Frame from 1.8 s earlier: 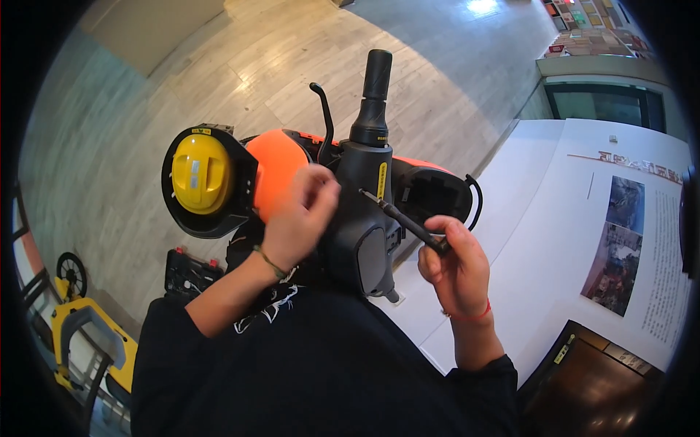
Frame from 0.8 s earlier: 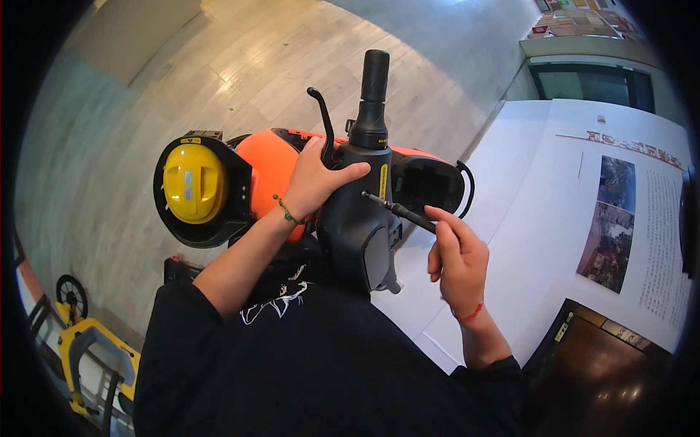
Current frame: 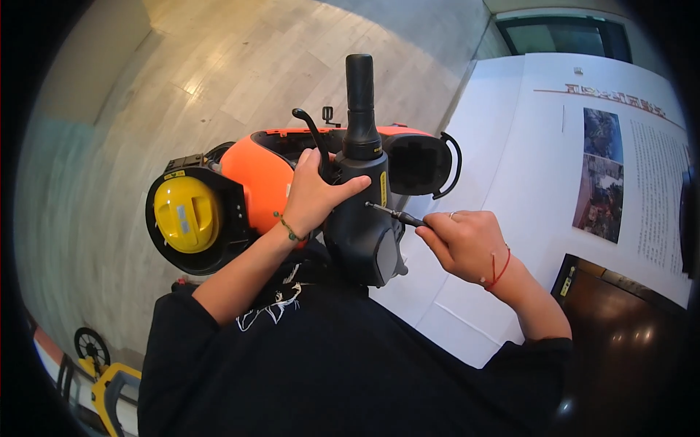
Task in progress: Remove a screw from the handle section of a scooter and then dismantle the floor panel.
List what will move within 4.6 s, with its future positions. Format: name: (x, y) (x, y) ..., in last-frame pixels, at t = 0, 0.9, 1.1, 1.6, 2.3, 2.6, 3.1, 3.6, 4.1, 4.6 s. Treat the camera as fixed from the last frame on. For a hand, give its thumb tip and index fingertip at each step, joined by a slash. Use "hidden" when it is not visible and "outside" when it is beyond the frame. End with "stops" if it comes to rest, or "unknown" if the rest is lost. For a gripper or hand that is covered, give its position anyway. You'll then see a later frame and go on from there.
black L-shaped socket wrench: (410, 220) (424, 229) (414, 229) (419, 222) (418, 230) (415, 230) (407, 227) stops
left hand: (361, 182)/(334, 161) (368, 184)/(343, 161) (365, 182)/(339, 162) (362, 179)/(338, 160) (395, 228)/(398, 213) (391, 227)/(394, 219) (385, 225)/(385, 218) (268, 163)/(274, 149) (388, 221)/(399, 211) (376, 227)/(398, 210)
right hand: (423, 232)/(438, 236) (427, 249)/(431, 228) (426, 267)/(427, 229) (440, 217)/(420, 229) (441, 228)/(430, 219) (443, 246)/(440, 230) (428, 251)/(431, 218) (434, 228)/(418, 222) (445, 221)/(403, 224) (412, 258)/(418, 235)

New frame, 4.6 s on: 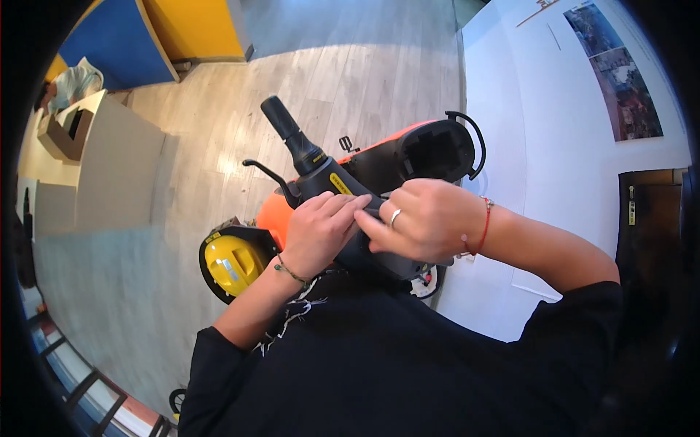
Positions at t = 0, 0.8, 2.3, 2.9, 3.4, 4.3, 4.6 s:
left hand: (358, 222)/(366, 199) (346, 213)/(346, 200) (364, 228)/(367, 201) (356, 220)/(356, 206) (357, 222)/(360, 207) (361, 219)/(359, 197) (357, 221)/(358, 198)
right hand: (387, 238)/(374, 213) (398, 211)/(392, 196) (420, 196)/(398, 199) (388, 225)/(377, 196) (383, 237)/(383, 208) (414, 199)/(392, 201) (394, 217)/(384, 192)

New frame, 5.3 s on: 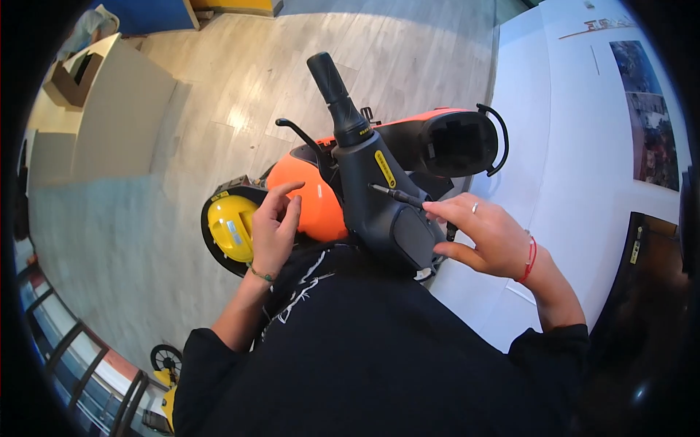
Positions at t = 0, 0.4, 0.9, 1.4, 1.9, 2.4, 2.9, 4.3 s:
black L-shaped socket wrench: (409, 199) (406, 203) (418, 203) (418, 206) (407, 191) (407, 201) (406, 198) (510, 244)
left hand: (298, 202)/(300, 188) (311, 208)/(312, 194) (316, 211)/(320, 198) (312, 213)/(317, 201) (295, 220)/(298, 207) (384, 203)/(385, 188) (340, 208)/(343, 187) (305, 265)/(309, 259)
right hand: (439, 248)/(428, 207) (417, 220)/(413, 186) (463, 204)/(444, 193) (445, 211)/(440, 185) (431, 188)/(412, 186) (428, 235)/(421, 196) (423, 233)/(440, 195) (523, 254)/(516, 251)

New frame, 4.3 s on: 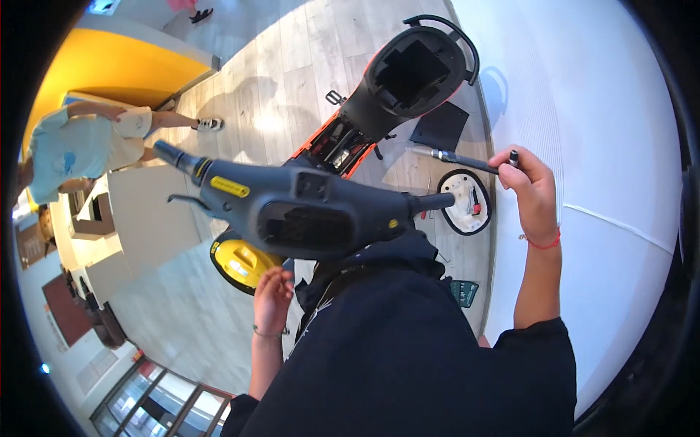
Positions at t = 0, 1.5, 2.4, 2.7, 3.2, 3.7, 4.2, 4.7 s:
black L-shaped socket wrench: (470, 162) hidden (314, 264) (347, 243) (379, 222) (490, 219) hidden hidden
black scooter handlebar: (306, 213) (306, 213) (276, 203) (256, 186) (245, 171) (263, 218) (240, 277) hidden
left hand: (274, 276)/(277, 270) (354, 318)/(351, 307) (328, 333)/(327, 340) (296, 316)/(295, 325) (280, 299)/(278, 308) (348, 300)/(347, 301) (373, 325)/(374, 325) (421, 272)/(423, 267)
right hand: (499, 167)/(490, 167) (382, 278)/(382, 280) (302, 278)/(300, 241) (271, 250)/(272, 225) (375, 233)/(373, 223) (484, 223)/(489, 224) (462, 177)/(456, 173) (459, 154)/(462, 143)

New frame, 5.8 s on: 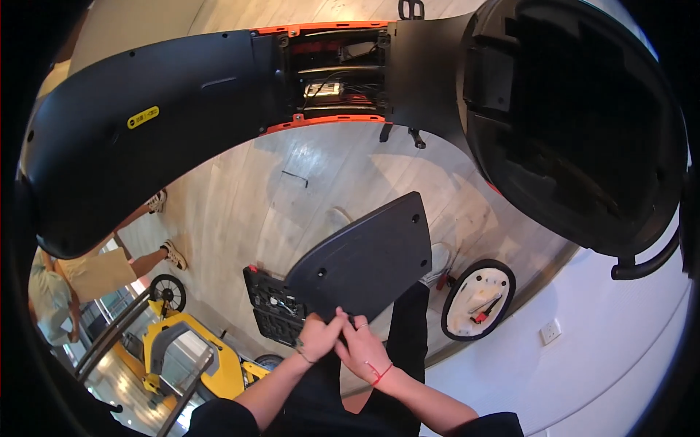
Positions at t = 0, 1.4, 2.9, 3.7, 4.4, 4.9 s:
black plastic floor panel: (363, 262) (335, 90) (341, 80) (335, 83) (349, 78) (351, 77)
left hand: (344, 313)/(341, 316) (319, 344)/(315, 334) (319, 325)/(319, 320) (320, 277)/(319, 270) (299, 107)/(295, 102) (331, 44)/(320, 48)
right hand: (337, 341)/(340, 311) (368, 96)/(377, 109) (379, 80)/(381, 80) (385, 83)/(386, 82) (392, 84)/(396, 80) (385, 80)/(384, 75)

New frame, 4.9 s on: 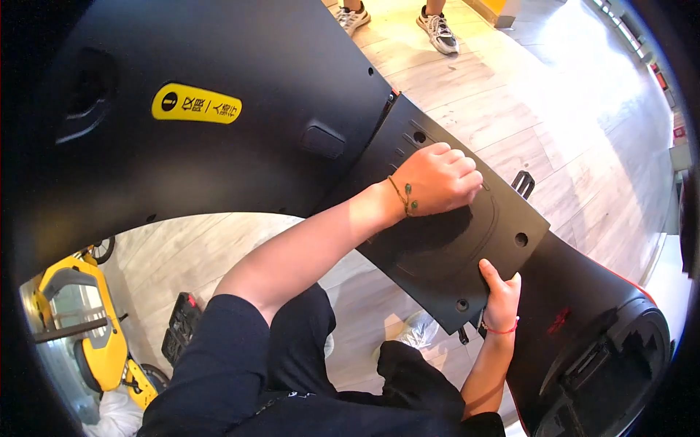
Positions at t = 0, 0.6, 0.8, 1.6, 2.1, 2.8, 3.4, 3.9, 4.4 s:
black L-shaped socket wrench: hidden hidden hidden hidden (515, 277) (456, 312) (409, 333) (406, 330) (417, 321)
black plastic floor panel: (443, 219) (439, 202) (439, 204) (440, 211) (428, 211) (438, 216) (431, 209) (430, 214) (437, 218)
left hand: (472, 186)/(460, 183) (430, 156)/(416, 165) (429, 150)/(421, 149) (394, 190)/(393, 189) (383, 187)/(403, 173) (483, 184)/(479, 163) (502, 214)/(492, 177) (504, 218)/(496, 191) (505, 226)/(494, 200)
right hand: (485, 262)/(484, 252) (479, 254)/(481, 248) (482, 251)/(482, 244) (478, 242)/(479, 236) (486, 279)/(503, 264) (402, 325)/(395, 325) (435, 288)/(429, 283) (430, 286)/(424, 283) (438, 280)/(433, 277)

